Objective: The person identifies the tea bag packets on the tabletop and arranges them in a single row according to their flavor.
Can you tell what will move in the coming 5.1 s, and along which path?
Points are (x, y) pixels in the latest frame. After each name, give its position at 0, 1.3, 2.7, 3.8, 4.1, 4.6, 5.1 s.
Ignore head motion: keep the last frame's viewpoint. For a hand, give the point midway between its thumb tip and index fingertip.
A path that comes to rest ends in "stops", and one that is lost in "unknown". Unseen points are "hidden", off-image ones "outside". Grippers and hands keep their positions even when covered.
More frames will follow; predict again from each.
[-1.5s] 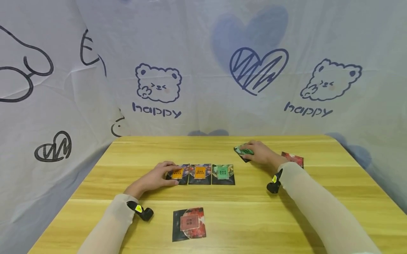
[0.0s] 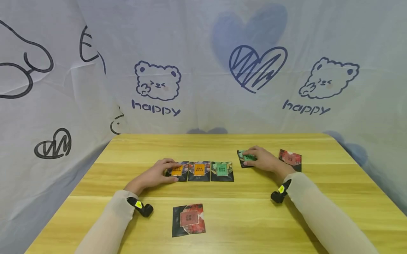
green tea bag packet: (248, 158) (247, 164) (244, 170) stops
right hand: (239, 157) (239, 162) (235, 168) (234, 166) (238, 161) (256, 155) (273, 154)

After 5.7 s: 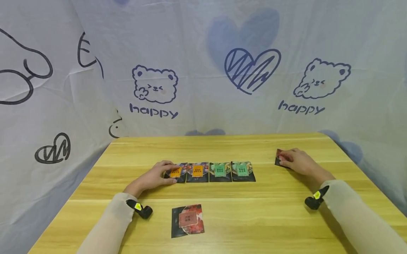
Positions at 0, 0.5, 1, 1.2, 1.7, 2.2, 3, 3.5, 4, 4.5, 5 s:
red tea bag packet: (286, 159) (285, 159) (285, 160) (285, 161) (284, 163) (280, 165) (275, 168) (271, 170) (266, 171) stops
right hand: (275, 155) (274, 156) (274, 157) (273, 158) (272, 159) (269, 162) (264, 167) (261, 169) (256, 169) stops

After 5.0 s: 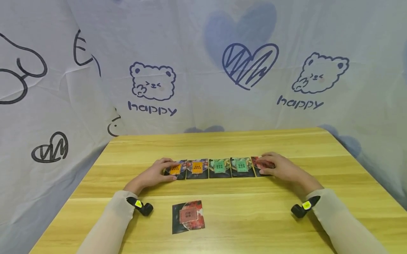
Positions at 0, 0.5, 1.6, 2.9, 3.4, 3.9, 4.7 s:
red tea bag packet: (188, 217) (188, 217) (188, 217) (189, 217) (191, 214) (200, 214) (215, 210)
right hand: (254, 164) (244, 165) (199, 200) (186, 217) (191, 213) (197, 216) (207, 209)

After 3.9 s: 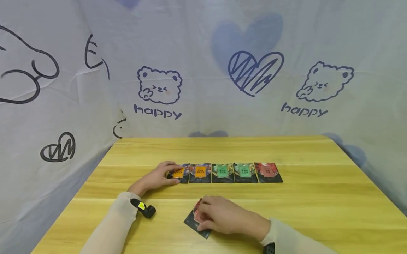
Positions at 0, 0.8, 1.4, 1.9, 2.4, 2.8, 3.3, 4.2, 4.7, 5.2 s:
red tea bag packet: (202, 218) (217, 214) (232, 212) (246, 209) (258, 207) (268, 207) (282, 205) (301, 198) (302, 192) (300, 187)
right hand: (199, 219) (209, 213) (223, 212) (236, 210) (247, 208) (257, 208) (268, 205) (285, 197) (288, 191) (285, 186)

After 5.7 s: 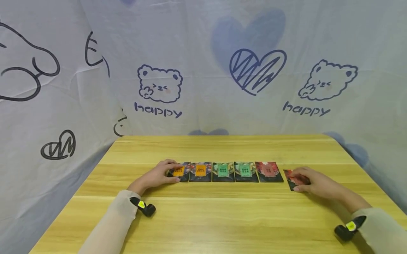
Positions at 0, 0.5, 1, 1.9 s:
red tea bag packet: (298, 180) (294, 175) (292, 172) hidden
right hand: (284, 179) (281, 174) (279, 172) unknown

